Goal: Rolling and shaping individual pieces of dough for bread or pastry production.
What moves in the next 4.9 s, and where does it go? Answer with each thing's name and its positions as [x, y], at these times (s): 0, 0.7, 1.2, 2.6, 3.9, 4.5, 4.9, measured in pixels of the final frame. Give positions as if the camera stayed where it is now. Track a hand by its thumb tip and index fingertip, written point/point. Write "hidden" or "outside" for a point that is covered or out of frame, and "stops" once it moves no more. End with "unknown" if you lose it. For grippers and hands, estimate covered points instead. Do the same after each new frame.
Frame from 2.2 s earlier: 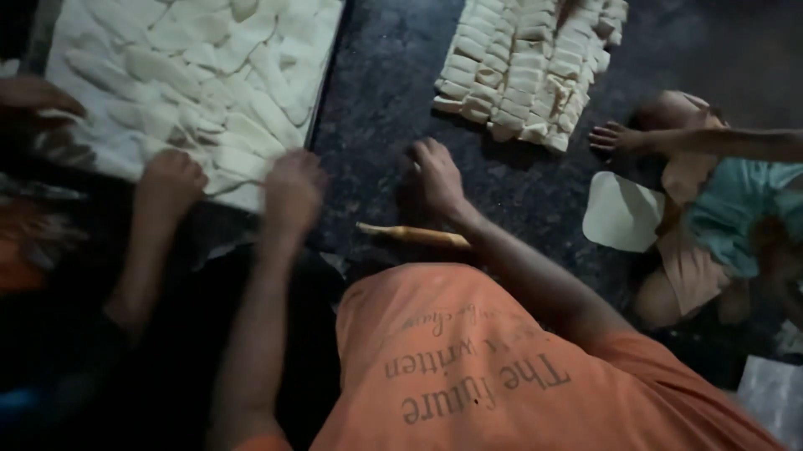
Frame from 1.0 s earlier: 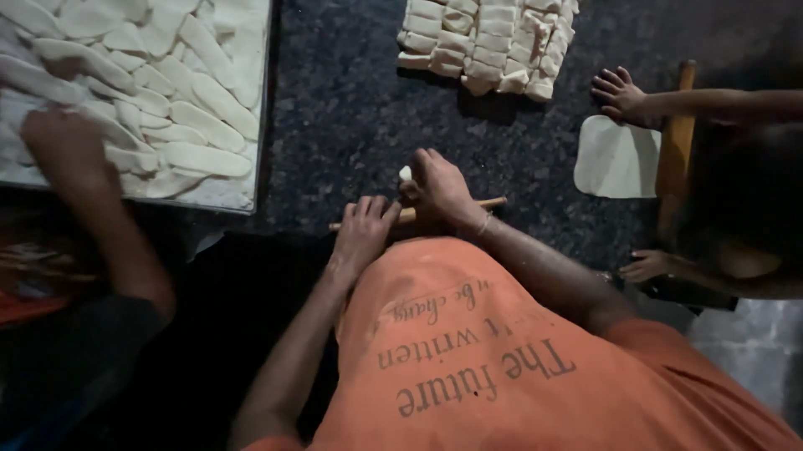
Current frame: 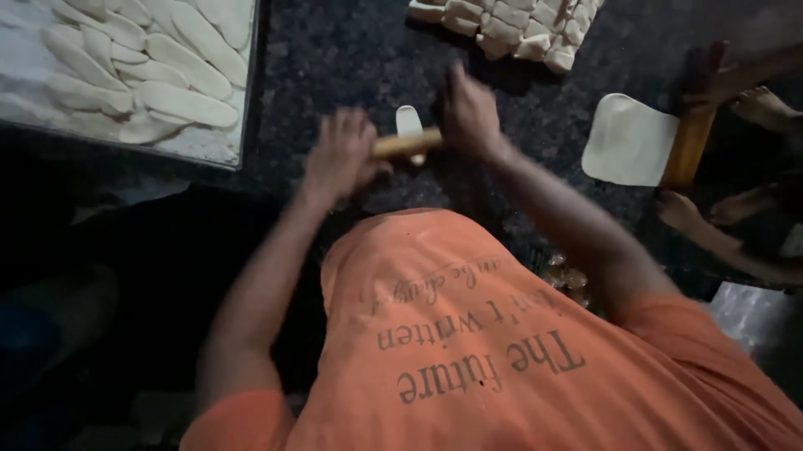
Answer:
thin wooden rolling pin: [408, 143] [390, 201] [390, 201] [363, 187] [344, 177] [344, 177] [354, 182]
small dough piece: [410, 132] [399, 166] outside outside outside outside hidden
short clump of dough: hidden hidden hidden outside [324, 105] [275, 29] [247, 44]
small dough piece: hidden hidden hidden hidden hidden [375, 85] [375, 116]
left hand: [387, 166]/[367, 129] [389, 138]/[385, 135] outside [333, 186]/[346, 168] [334, 120]/[331, 97] [299, 63]/[303, 40] [334, 185]/[340, 163]
right hand: [445, 86]/[449, 71] [391, 129]/[394, 118] [380, 125]/[388, 119] outside [348, 115]/[356, 99] [376, 84]/[388, 78] [369, 129]/[380, 115]

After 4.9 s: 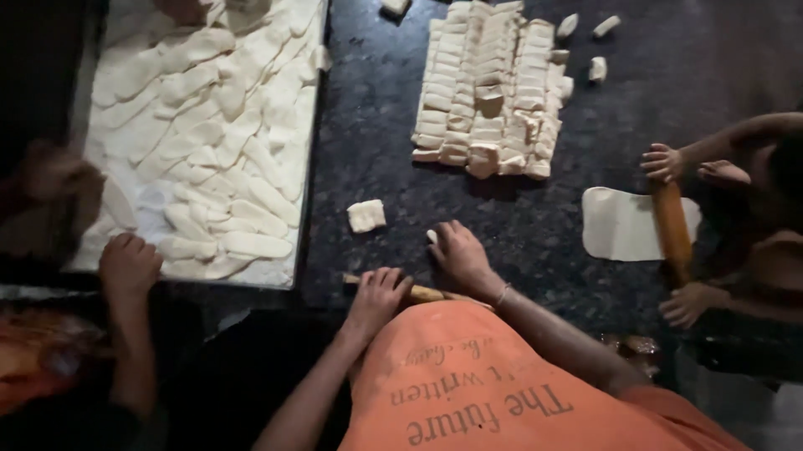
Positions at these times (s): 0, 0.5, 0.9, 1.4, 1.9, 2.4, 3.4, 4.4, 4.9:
thin wooden rolling pin: [422, 292] [427, 275] [435, 280] [420, 233] [403, 290] [403, 290] [410, 288] [405, 304] [405, 304]
short clump of dough: [366, 215] [366, 215] [366, 215] [366, 215] [366, 215] [324, 205] [346, 179] [346, 179] [359, 182]
small dough piece: [432, 236] [430, 233] [427, 245] [431, 257] [419, 250] [179, 217] hidden hidden hidden
small dough piece: hidden hidden hidden hidden hidden hidden [405, 247] [397, 251] [238, 227]
left hand: [404, 297]/[407, 278] [387, 283]/[394, 270] [409, 288]/[409, 272] [409, 257]/[388, 233] [400, 257]/[392, 237] [188, 219]/[178, 203] [388, 306]/[393, 279] [383, 277]/[376, 262] [241, 231]/[236, 221]
right hand: [429, 247]/[436, 235] [429, 242]/[437, 237] [429, 251]/[438, 241] [448, 188]/[452, 187] [414, 228]/[421, 212] [344, 196]/[354, 181] [403, 253]/[414, 240] [410, 244]/[415, 231] [359, 186]/[371, 174]

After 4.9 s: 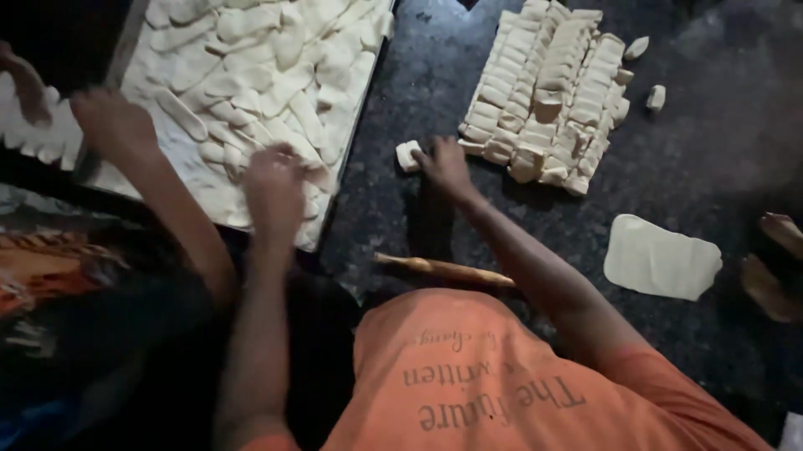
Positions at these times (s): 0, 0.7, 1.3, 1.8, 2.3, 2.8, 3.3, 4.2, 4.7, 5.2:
thin wooden rolling pin: [449, 271] [449, 271] [460, 276] [449, 226] [441, 287] [441, 287] [455, 281] [442, 260] stops
short clump of dough: [409, 155] [453, 185] [409, 157] [409, 157] [409, 157] [408, 154] [434, 226] [442, 224] [429, 240] [291, 155]
small dough piece: hidden [480, 207] [464, 235] [454, 230] [453, 252] [200, 132] hidden hidden hidden hidden
left hand: [305, 175]/[303, 163] [449, 196]/[450, 180] [429, 278]/[435, 261] [434, 247]/[419, 219] [433, 238]/[426, 220] [257, 173]/[248, 160] [421, 285]/[424, 271] [427, 273]/[411, 245] [405, 216]/[401, 208] [303, 177]/[301, 168]
right hand: [413, 158]/[426, 150] [474, 214]/[480, 205] [465, 233]/[476, 228] [487, 184]/[490, 181] [441, 222]/[447, 206] [410, 162]/[414, 153] [434, 226]/[450, 209] [478, 226]/[480, 213] [432, 213]/[436, 200] [455, 216]/[459, 206]

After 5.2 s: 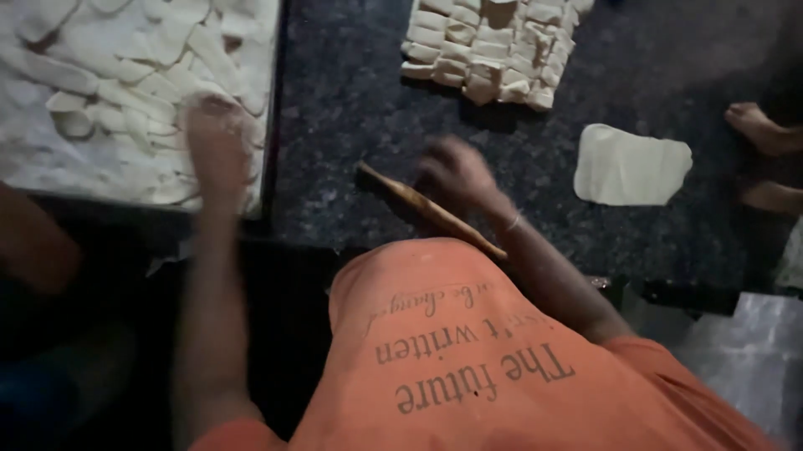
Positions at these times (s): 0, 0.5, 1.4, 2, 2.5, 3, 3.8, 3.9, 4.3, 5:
thin wooden rolling pin: [434, 212] [443, 233] [453, 232] [401, 168] [401, 247] [401, 247] [396, 182] [392, 164] [411, 242] [404, 221]
small dough piece: hidden [465, 138] [418, 183] [415, 185] [412, 197] [102, 125] hidden hidden hidden hidden
small dough piece: hidden [482, 116] [346, 109] [346, 109] [346, 109] [343, 105] [407, 185] [407, 185] [407, 185] [67, 105]
left hand: [246, 136]/[242, 125] [414, 209]/[416, 186] [407, 247]/[415, 217] [371, 190]/[355, 161] [392, 207]/[381, 185] [142, 152]/[107, 130] [380, 200]/[362, 171] [378, 183]/[354, 147] [395, 237]/[381, 220] [124, 124]/[89, 111]
right hand: [427, 170]/[430, 157] [470, 141]/[477, 125] [418, 195]/[429, 181] [438, 112]/[442, 106] [405, 178]/[413, 159] [347, 116]/[347, 94] [427, 141]/[437, 136] [430, 112]/[434, 104] [432, 188]/[440, 184] [408, 185]/[414, 174]

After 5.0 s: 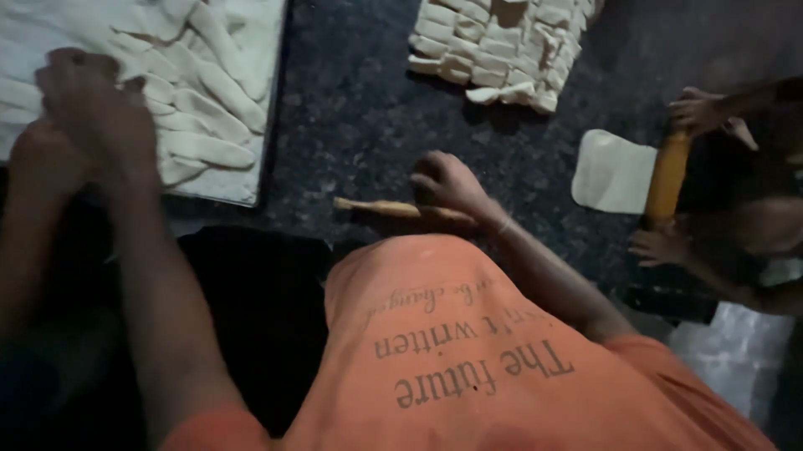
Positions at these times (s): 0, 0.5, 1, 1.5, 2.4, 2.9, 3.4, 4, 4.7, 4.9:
thin wooden rolling pin: [412, 210] [427, 226] [423, 230] [423, 231] [419, 225] [403, 229] [403, 229] [424, 231] [418, 237] [423, 229]
small dough piece: [482, 94] [486, 98] [434, 148] [424, 183] [424, 182] [399, 192] hidden hidden hidden hidden
small dough piece: hidden hidden hidden hidden hidden hidden hidden [508, 129] [430, 180] [432, 178]
left hand: [136, 95]/[101, 79] [415, 216]/[415, 192] [427, 161]/[425, 144] [396, 233]/[406, 213] [399, 237]/[386, 210] [373, 169]/[377, 159] [298, 165]/[294, 149] [390, 246]/[398, 220] [398, 242]/[400, 217] [400, 233]/[404, 214]
right hand: [418, 175]/[423, 164] [489, 105]/[494, 93] [436, 153]/[432, 146] [431, 180]/[444, 170] [455, 190]/[459, 186] [410, 165]/[411, 157] [457, 157]/[465, 138] [486, 138]/[498, 120] [428, 187]/[443, 181] [431, 185]/[446, 180]

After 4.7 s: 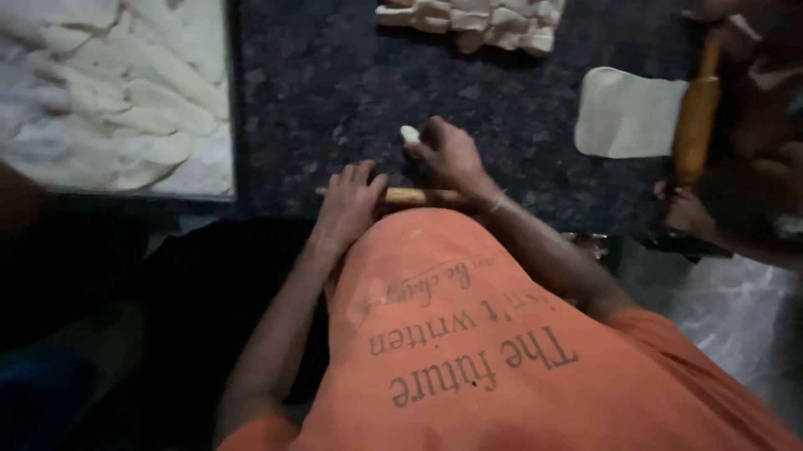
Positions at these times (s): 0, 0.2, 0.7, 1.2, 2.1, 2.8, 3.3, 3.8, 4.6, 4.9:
thin wooden rolling pin: [406, 197] [411, 188] [383, 105] [408, 201] [408, 201] [393, 163] [392, 168] [399, 192] stops
long row of cut dough: hidden hidden hidden hidden hidden hidden outside [373, 118] [346, 74] [313, 70]
small dough piece: hidden hidden hidden hidden hidden hidden hidden hidden [437, 91] [417, 127]
left hand: [384, 205]/[382, 179] [385, 196]/[386, 175] [365, 138]/[342, 99] [384, 170]/[373, 154] [273, 153]/[264, 140] [359, 170]/[368, 150] [369, 174]/[381, 149] [375, 166]/[375, 149] [334, 96]/[344, 70] [369, 177]/[380, 154]
right hand: [408, 143]/[424, 134] [410, 140]/[427, 132] [420, 46]/[420, 26] [408, 118]/[418, 103] [392, 113]/[395, 99] unknown

